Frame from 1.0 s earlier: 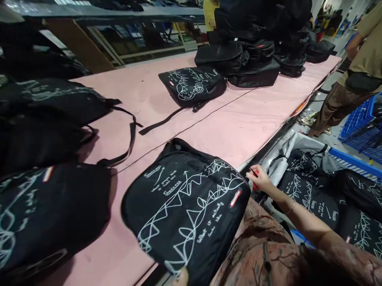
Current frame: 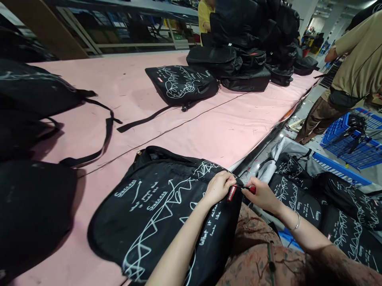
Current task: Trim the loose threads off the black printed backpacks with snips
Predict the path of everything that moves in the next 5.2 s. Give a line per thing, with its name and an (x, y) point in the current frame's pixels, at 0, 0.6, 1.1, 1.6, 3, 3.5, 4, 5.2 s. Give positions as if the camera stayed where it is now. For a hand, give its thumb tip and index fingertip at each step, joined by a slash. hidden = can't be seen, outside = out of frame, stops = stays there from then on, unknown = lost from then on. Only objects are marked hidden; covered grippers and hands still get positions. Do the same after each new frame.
black backpack with white scribble print: (166, 216) (165, 215) (170, 217) (170, 217) (169, 218) (165, 222) (158, 225) (169, 223)
red-handled thread snips: (248, 188) (258, 183) (252, 182) (248, 171) (235, 175) (237, 177) (247, 201) (246, 183)
left hand: (233, 181)/(232, 185) (231, 185)/(232, 176) (234, 182)/(234, 184) (229, 200)/(229, 193) (227, 203)/(228, 201) (226, 202)/(227, 203) (223, 202)/(225, 204) (217, 239)/(220, 214)
right hand: (244, 190)/(248, 188) (252, 186)/(254, 184) (247, 187)/(248, 183) (249, 177)/(245, 173) (239, 186)/(236, 183) (240, 191)/(238, 187) (243, 206)/(244, 199) (240, 183)/(242, 180)

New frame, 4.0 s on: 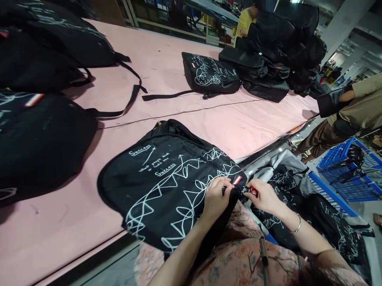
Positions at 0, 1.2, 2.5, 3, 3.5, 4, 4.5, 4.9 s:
black backpack with white scribble print: (171, 187) (176, 191) (181, 176) (206, 161) (205, 161) (207, 161) stops
red-handled thread snips: (251, 191) (251, 176) (229, 153) (222, 201) (209, 200) (199, 197) (202, 194) (200, 194)
left hand: (229, 186)/(231, 188) (214, 218)/(222, 197) unknown
right hand: (246, 194)/(248, 189) (246, 174)/(247, 173) (226, 178)/(213, 163) (221, 205)/(215, 200) (206, 205)/(205, 199) (200, 200)/(199, 199) (203, 196)/(204, 196) (201, 196)/(201, 196)

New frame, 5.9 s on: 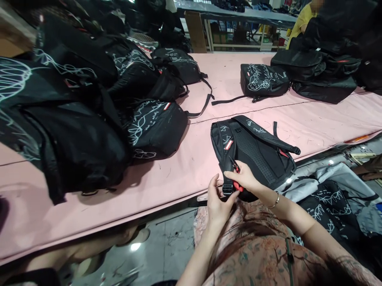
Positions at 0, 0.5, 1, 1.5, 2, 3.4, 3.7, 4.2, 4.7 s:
red-handled thread snips: (236, 178) (238, 169) (239, 171) (238, 171) (236, 182) (231, 183) (230, 187) (237, 185) (245, 181)
left hand: (236, 190)/(219, 177) (220, 188)/(220, 181) (222, 187)/(223, 182) (224, 187)/(224, 183) (228, 188)/(226, 188) (219, 189)/(215, 182) (220, 188)/(221, 186) (218, 183)/(217, 192) (234, 193)/(230, 190)
right hand: (225, 174)/(230, 172) (237, 171)/(236, 167) (236, 178)/(234, 176) (234, 178)/(233, 178) (227, 187)/(227, 179) (221, 187)/(224, 185) (224, 190)/(226, 188) (227, 191)/(232, 188) (246, 183)/(242, 181)

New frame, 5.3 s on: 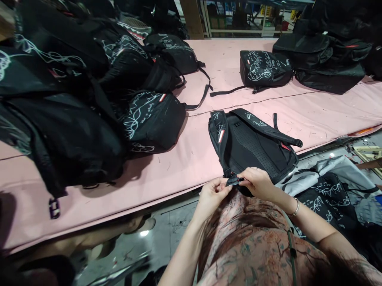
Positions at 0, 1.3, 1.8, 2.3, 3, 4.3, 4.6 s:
black backpack with white scribble print: (252, 150) (253, 149) (253, 149) (253, 150) (252, 156) (241, 170) (239, 170)
red-handled thread snips: (240, 180) (243, 176) (239, 180) (241, 175) (232, 188) (232, 173) (233, 174)
left hand: (233, 187)/(230, 186) (224, 180)/(219, 186) (224, 181)/(222, 186) (223, 180)/(219, 186) (222, 191)/(226, 193) (220, 190)/(219, 181) (220, 189)/(219, 182)
right hand: (240, 183)/(239, 179) (243, 178)/(241, 176) (238, 184)/(236, 180) (236, 182)/(234, 173) (226, 195)/(229, 193) (227, 181)/(227, 179) (229, 182)/(228, 180)

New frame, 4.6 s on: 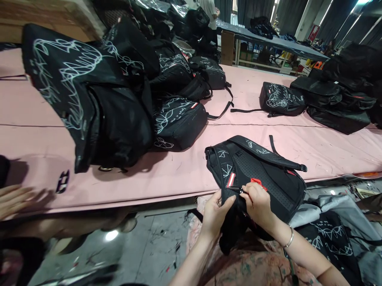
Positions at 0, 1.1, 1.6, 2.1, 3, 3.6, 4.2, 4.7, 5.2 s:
black backpack with white scribble print: (255, 184) (252, 189) (249, 188) (250, 189) (248, 190) (242, 193) (243, 193) (241, 194) (239, 196)
red-handled thread snips: (248, 186) (235, 175) (241, 186) (243, 187) (240, 178) (229, 170) (226, 171) (222, 181) (222, 164)
left hand: (236, 198)/(234, 191) (217, 211)/(219, 199) (221, 205)/(222, 196) (226, 204)/(227, 195) (221, 207)/(223, 202) (216, 213)/(221, 201) (217, 211)/(221, 202) (218, 211)/(221, 203) (207, 210)/(212, 202)
right hand: (244, 193)/(242, 191) (234, 181)/(234, 178) (236, 188)/(238, 187) (238, 188)/(239, 189) (235, 182)/(237, 181) (229, 180)/(228, 175) (226, 181)/(226, 177) (221, 191)/(222, 186) (224, 174)/(224, 169)

